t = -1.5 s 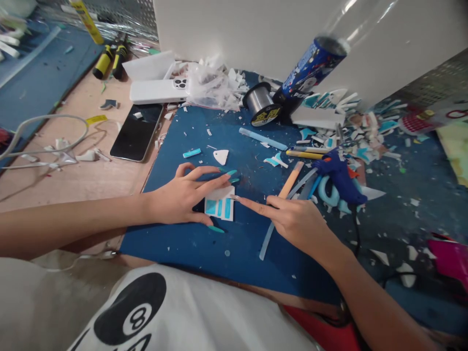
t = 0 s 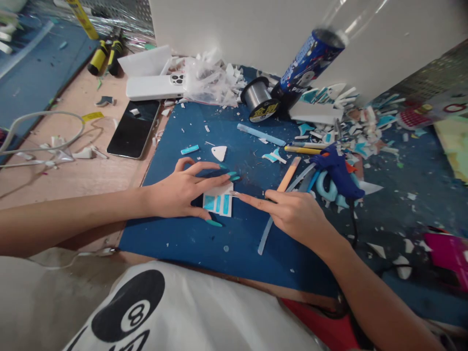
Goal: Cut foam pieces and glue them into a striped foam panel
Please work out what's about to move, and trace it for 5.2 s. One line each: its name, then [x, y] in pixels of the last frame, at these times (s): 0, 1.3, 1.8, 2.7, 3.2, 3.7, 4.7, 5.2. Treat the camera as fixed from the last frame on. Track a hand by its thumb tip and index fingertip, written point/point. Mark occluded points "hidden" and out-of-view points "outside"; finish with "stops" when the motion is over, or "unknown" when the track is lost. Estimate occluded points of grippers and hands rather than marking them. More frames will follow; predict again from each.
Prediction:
right hand: [274, 199]/[237, 194] [277, 200]/[240, 194] [275, 199]/[239, 194] [278, 201]/[240, 194] [271, 211]/[236, 204] stops

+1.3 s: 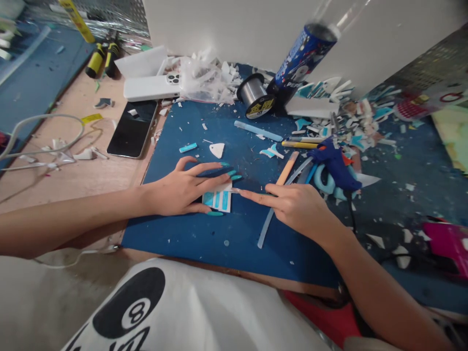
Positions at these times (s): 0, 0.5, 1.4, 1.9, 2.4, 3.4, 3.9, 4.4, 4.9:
right hand: [275, 194]/[238, 189] [274, 193]/[237, 189] [276, 195]/[239, 189] [269, 205]/[235, 199] [271, 203]/[237, 198] [273, 202]/[236, 197] [271, 202]/[236, 198] [272, 200]/[236, 195] [271, 197]/[236, 195]

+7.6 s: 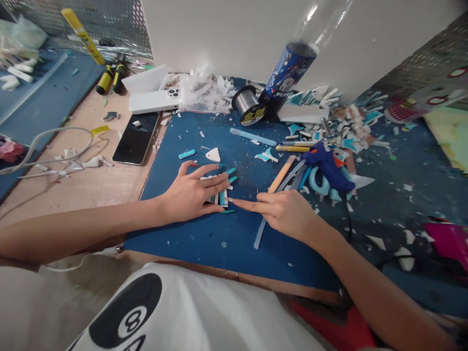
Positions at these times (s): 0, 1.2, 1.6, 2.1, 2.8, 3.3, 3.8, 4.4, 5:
white and blue striped foam panel: [219, 193] [219, 189] [220, 189] [218, 189] [218, 190] [218, 189] [216, 188] [216, 186] [218, 182]
left hand: [225, 205]/[229, 183] [222, 201]/[230, 188] [223, 201]/[231, 187] [222, 202]/[231, 187] [222, 204]/[231, 188] [216, 197]/[226, 191] [213, 193]/[226, 187] [215, 193]/[223, 191] [219, 194]/[230, 180]
right hand: [263, 202]/[231, 199] [269, 210]/[233, 199] [268, 211]/[232, 200] [267, 209]/[232, 199] [266, 208]/[231, 198] [264, 208]/[232, 197] [263, 207]/[232, 197] [265, 207]/[233, 199] [267, 200]/[237, 193]

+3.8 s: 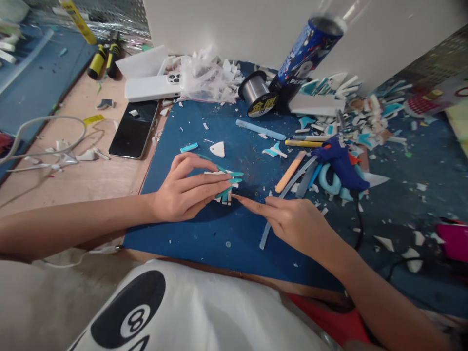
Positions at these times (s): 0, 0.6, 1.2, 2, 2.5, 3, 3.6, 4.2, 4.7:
green-handled craft knife: [238, 198] [240, 199] [242, 192] [242, 191] [248, 193] [267, 185] [250, 203] [249, 199] [260, 191]
white and blue striped foam panel: [222, 187] [222, 185] [224, 180] [226, 183] [227, 183] [219, 167] [216, 176] [216, 177] [216, 182]
left hand: [219, 193]/[234, 187] [221, 192]/[229, 191] [224, 194]/[237, 179] [227, 218]/[243, 168] [227, 216]/[242, 170] [220, 192]/[230, 180] [221, 189]/[216, 187] [222, 189]/[216, 189] [214, 182]/[227, 176]
right hand: [270, 206]/[237, 196] [273, 207]/[238, 197] [275, 200]/[243, 192] [271, 199]/[241, 189] [276, 200]/[245, 191] [280, 192]/[261, 190] [254, 212]/[249, 226] [252, 209]/[249, 225] [263, 200]/[254, 213]

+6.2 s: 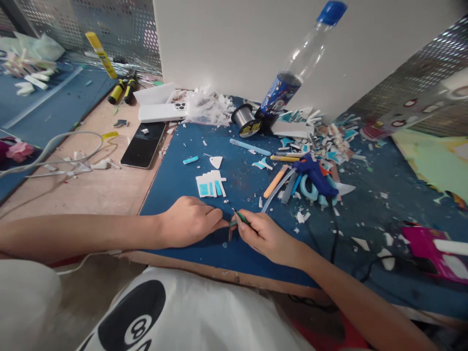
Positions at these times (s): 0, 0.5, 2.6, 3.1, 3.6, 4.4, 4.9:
green-handled craft knife: [244, 219] [244, 218] hidden [244, 212] [237, 203] [247, 215] [243, 213]

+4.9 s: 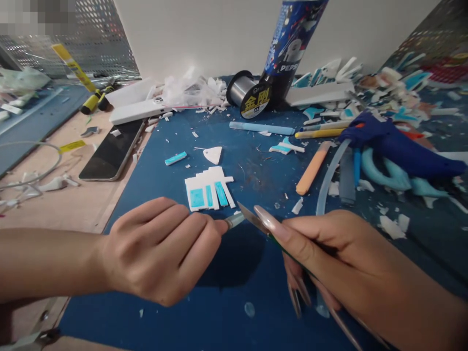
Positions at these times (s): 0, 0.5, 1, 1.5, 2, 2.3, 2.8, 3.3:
green-handled craft knife: [272, 236] [270, 234] [269, 242] stops
left hand: [223, 224]/[203, 236] [227, 224]/[205, 240] [224, 224]/[207, 235] [222, 227]/[208, 236] [221, 227]/[206, 236] [221, 228]/[209, 235] stops
right hand: [262, 222]/[300, 295] [263, 223]/[290, 287] [266, 222]/[300, 291] [250, 234]/[295, 291] [256, 231]/[298, 285] [259, 231]/[299, 287] [262, 231]/[295, 283] [261, 228]/[300, 285]

